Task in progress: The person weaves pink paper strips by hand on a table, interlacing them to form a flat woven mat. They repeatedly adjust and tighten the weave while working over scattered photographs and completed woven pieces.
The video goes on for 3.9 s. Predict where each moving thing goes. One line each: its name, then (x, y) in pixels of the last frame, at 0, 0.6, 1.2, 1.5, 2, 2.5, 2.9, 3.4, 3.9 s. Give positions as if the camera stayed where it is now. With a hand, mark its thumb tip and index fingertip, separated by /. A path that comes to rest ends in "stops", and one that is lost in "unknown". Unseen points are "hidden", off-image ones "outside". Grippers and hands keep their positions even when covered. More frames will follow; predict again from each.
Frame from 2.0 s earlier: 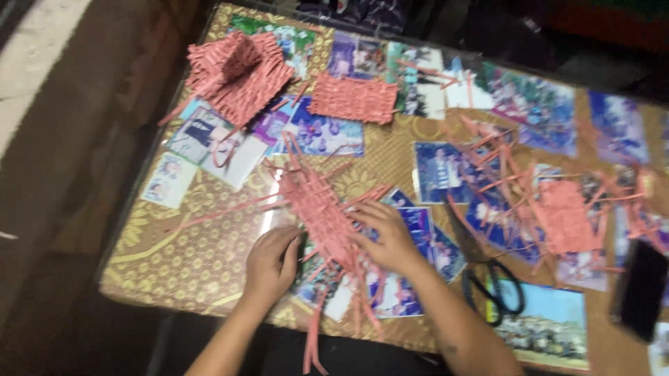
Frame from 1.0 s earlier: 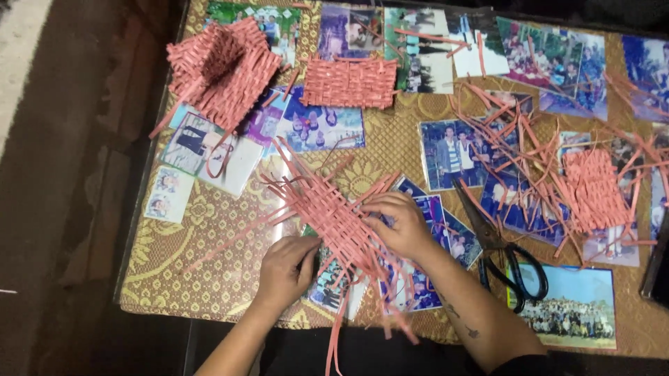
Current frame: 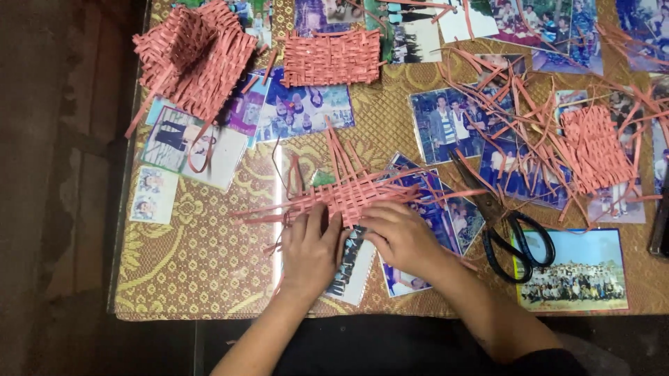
pink woven paper mat with long loose strip ends: (350, 201) (350, 196) (344, 191) (338, 185) (341, 196) (353, 198) (337, 217) (334, 215) (326, 219)
left hand: (348, 228)/(338, 214) (345, 226)/(344, 221) (343, 223)/(342, 206) (339, 194)/(325, 163) (344, 215)/(333, 178) (330, 207)/(338, 218) (360, 344)/(375, 332) (330, 228)/(345, 212) (319, 238)/(335, 216)
right hand: (360, 234)/(357, 224) (354, 224)/(356, 220) (354, 203)/(348, 200) (345, 188)/(345, 170) (345, 196)/(350, 168) (392, 206)/(380, 209) (390, 240)/(380, 234) (365, 265)/(361, 258) (352, 268)/(339, 265)

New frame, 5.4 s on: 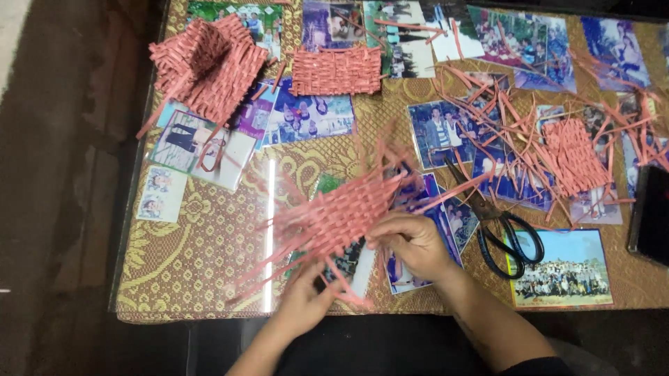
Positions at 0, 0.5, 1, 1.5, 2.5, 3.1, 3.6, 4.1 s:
pink woven paper mat with long loose strip ends: (343, 214) (354, 210) (344, 189) (352, 214) (345, 202) (347, 206) (346, 203) (349, 209)
left hand: (343, 279)/(345, 260) (336, 224)/(331, 181) (343, 205)/(336, 194) (360, 233)/(360, 217) (346, 210)/(346, 199) (352, 214)/(353, 204) (342, 210)/(343, 201) (356, 217)/(355, 208)
right hand: (375, 240)/(369, 235) (382, 252)/(372, 254) (404, 178)/(397, 169) (381, 212)/(375, 207) (395, 199)/(389, 189) (385, 210)/(382, 207) (374, 201)/(374, 202) (377, 203)/(375, 203)

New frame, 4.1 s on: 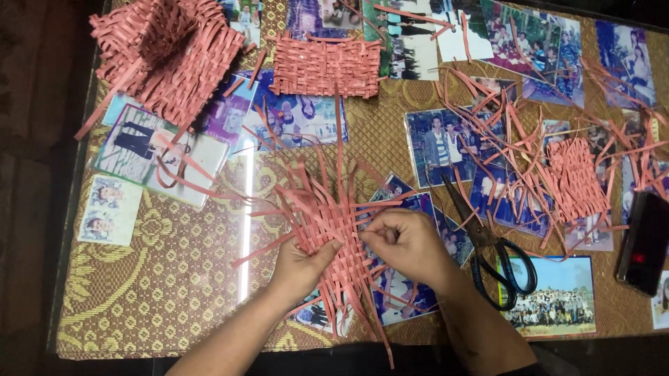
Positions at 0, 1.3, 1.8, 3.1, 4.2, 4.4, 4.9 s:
pink woven paper mat with long loose strip ends: (334, 242) (335, 249) (334, 250) (336, 254) (337, 257) (336, 255) (335, 249)
left hand: (341, 250)/(341, 237) (329, 255)/(329, 240) (324, 252)/(324, 239) (329, 269)/(329, 254) (330, 269)/(333, 257) (330, 267)/(332, 253) (338, 255)/(336, 242)
right hand: (367, 239)/(364, 239) (365, 239)/(357, 245) (362, 239)/(356, 244) (363, 249)/(359, 250) (363, 252)/(366, 262) (358, 256)/(364, 265) (360, 251)/(363, 257)

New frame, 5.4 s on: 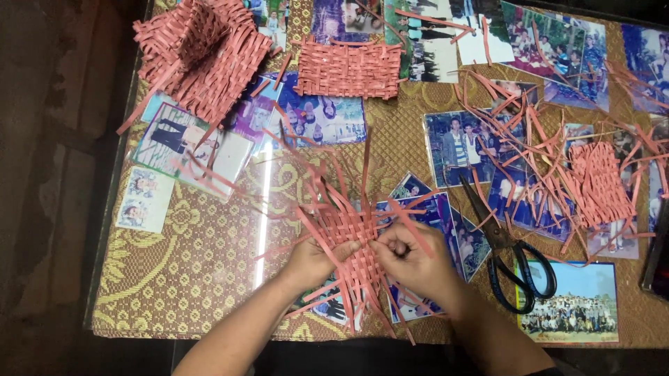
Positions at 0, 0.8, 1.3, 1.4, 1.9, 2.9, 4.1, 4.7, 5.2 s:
pink woven paper mat with long loose strip ends: (351, 243) (354, 240) (361, 241) (361, 242) (357, 242) (359, 245) (360, 249) (367, 253) (367, 248)
left hand: (355, 252)/(357, 246) (346, 243)/(353, 233) (356, 245)/(357, 246) (358, 246)/(359, 246) (354, 252)/(354, 249) (360, 255)/(359, 251) (359, 263)/(362, 262) (353, 259)/(360, 262) (357, 255)/(358, 256)
right hand: (369, 247)/(374, 250) (388, 245)/(382, 238) (385, 241)/(381, 242) (385, 243)/(382, 241) (376, 244)/(381, 241) (375, 247)/(384, 247) (377, 253)/(389, 256) (384, 252)/(393, 259) (379, 249)/(391, 254)

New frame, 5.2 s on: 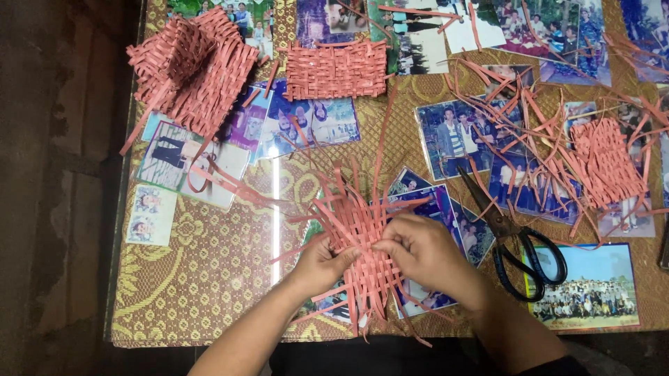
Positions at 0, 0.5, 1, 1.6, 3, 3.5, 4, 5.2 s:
pink woven paper mat with long loose strip ends: (363, 244) (364, 245) (364, 246) (363, 246) (359, 239) (355, 222) (359, 231) (363, 250)
left hand: (354, 252)/(356, 254) (361, 246)/(362, 244) (359, 249)/(366, 243) (355, 252)/(372, 239) (334, 234)/(342, 256) (338, 227)/(343, 240) (347, 235)/(351, 246) (360, 247)/(361, 255)
right hand: (374, 245)/(386, 249) (394, 244)/(387, 247) (391, 247)/(391, 251) (384, 248)/(382, 247) (382, 240)/(382, 241) (390, 222)/(391, 212) (366, 233)/(369, 228) (366, 255)/(374, 240)

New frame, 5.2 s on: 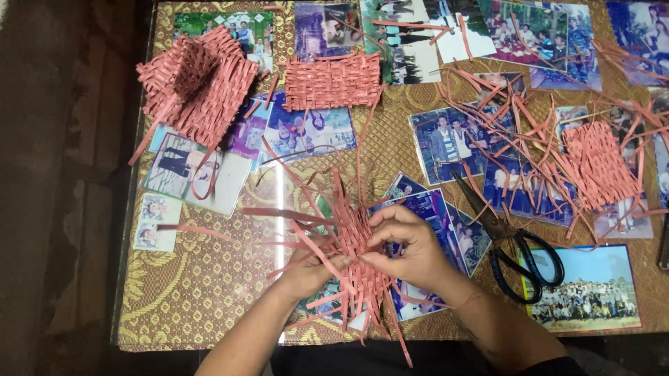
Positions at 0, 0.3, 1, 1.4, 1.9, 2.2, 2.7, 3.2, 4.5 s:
pink woven paper mat with long loose strip ends: (358, 253) (353, 249) (355, 243) (356, 236) (360, 235) (356, 233) (355, 237) (353, 247) (357, 285)
left hand: (354, 250)/(355, 258) (356, 246)/(352, 261) (353, 241)/(346, 247) (356, 234)/(353, 239) (349, 233)/(355, 231) (343, 239)/(346, 239) (347, 249)/(349, 245) (349, 251)/(346, 257) (350, 290)/(354, 270)
right hand: (360, 258)/(368, 244) (360, 253)/(367, 241) (359, 245)/(362, 241) (382, 241)/(378, 234) (376, 236)/(379, 237) (373, 233)/(377, 233) (365, 244)/(378, 247) (362, 250)/(378, 252) (361, 285)/(371, 280)

